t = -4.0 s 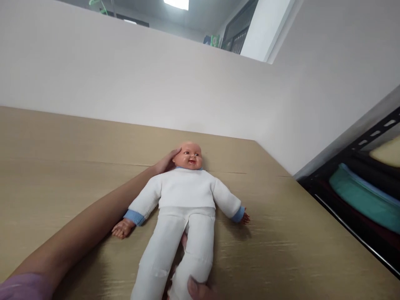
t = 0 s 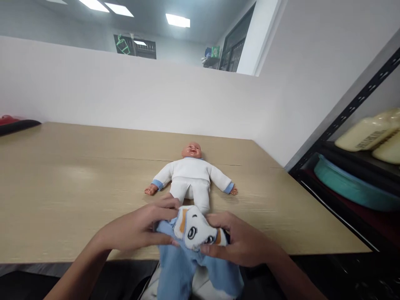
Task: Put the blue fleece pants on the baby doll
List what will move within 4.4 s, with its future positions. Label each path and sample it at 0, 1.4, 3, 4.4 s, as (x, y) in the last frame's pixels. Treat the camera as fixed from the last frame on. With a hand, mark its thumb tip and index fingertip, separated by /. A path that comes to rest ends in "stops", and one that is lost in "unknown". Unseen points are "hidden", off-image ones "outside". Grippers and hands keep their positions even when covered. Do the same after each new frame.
blue fleece pants: (194, 254) (184, 258) (164, 286) (172, 247)

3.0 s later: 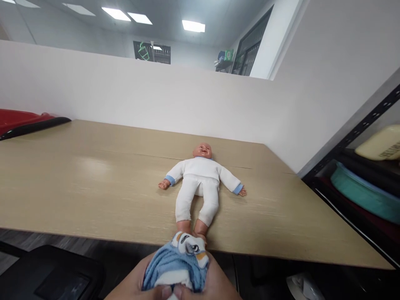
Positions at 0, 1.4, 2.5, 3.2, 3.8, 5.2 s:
blue fleece pants: (176, 267) (182, 236) (190, 223) (196, 201) (206, 191) (217, 197)
right hand: (174, 294)/(173, 248) (192, 250)/(191, 220) (186, 222)/(184, 196) (196, 193)/(197, 189) (210, 178)/(201, 178) (222, 189)/(212, 188)

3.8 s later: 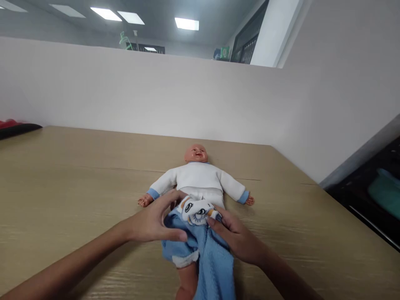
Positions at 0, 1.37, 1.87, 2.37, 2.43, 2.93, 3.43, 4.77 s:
blue fleece pants: (201, 242) (220, 256) (221, 267) (214, 267) (214, 266) (216, 260) (220, 266) (233, 271)
left hand: (191, 235)/(194, 203) (211, 271)/(218, 212) (218, 247)/(221, 240) (219, 266)/(221, 251) (221, 257)/(223, 242) (215, 295)/(223, 266) (215, 254)/(224, 240) (217, 280)/(243, 254)
right hand: (207, 218)/(194, 212) (229, 240)/(212, 229) outside/(226, 273) outside/(218, 285) outside/(218, 287) (228, 271)/(216, 253) (228, 272)/(221, 252) unknown

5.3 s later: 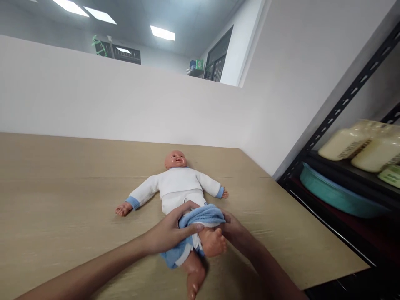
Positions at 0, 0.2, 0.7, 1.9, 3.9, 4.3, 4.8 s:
baby doll in white outfit: (181, 192) (181, 192) (181, 192) (181, 192) (181, 181) (177, 189) (179, 192)
blue fleece pants: (194, 227) (192, 223) (194, 225) (182, 199) (179, 196) (175, 206) (182, 208)
left hand: (204, 226)/(206, 217) (203, 219)/(202, 217) (189, 219)/(188, 210) (170, 174)/(169, 180) (163, 194)/(165, 194) unknown
right hand: (212, 225)/(203, 212) (208, 227)/(200, 213) (214, 208)/(209, 205) (192, 173)/(192, 176) (200, 184)/(191, 187) (200, 187)/(191, 186) (202, 186)/(196, 187)

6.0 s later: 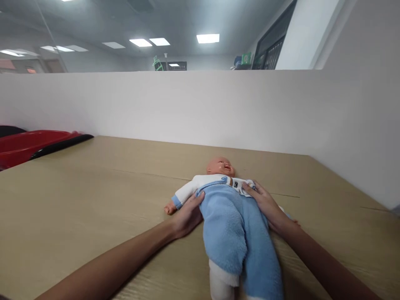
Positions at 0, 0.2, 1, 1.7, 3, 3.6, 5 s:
baby doll in white outfit: (229, 203) (223, 200) (221, 203) (218, 205) (214, 202) (212, 199) (213, 202)
blue fleece pants: (236, 229) (230, 227) (221, 229) (221, 230) (217, 225) (215, 222) (214, 229)
left hand: (205, 193)/(214, 190) (202, 189)/(207, 187) (203, 203)/(198, 202) (194, 177)/(192, 180) (180, 208)/(184, 186) (170, 196)/(162, 198) (251, 207)/(248, 206)

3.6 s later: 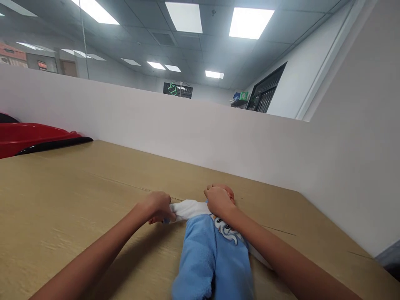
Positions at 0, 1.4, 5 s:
baby doll in white outfit: (214, 227) (215, 231) (218, 242)
blue fleece pants: (214, 254) (229, 262) (224, 272)
left hand: (172, 219)/(163, 220) (255, 241)/(251, 239) (236, 211)/(233, 210)
right hand: (213, 201)/(207, 201) (269, 249)/(273, 235) unknown

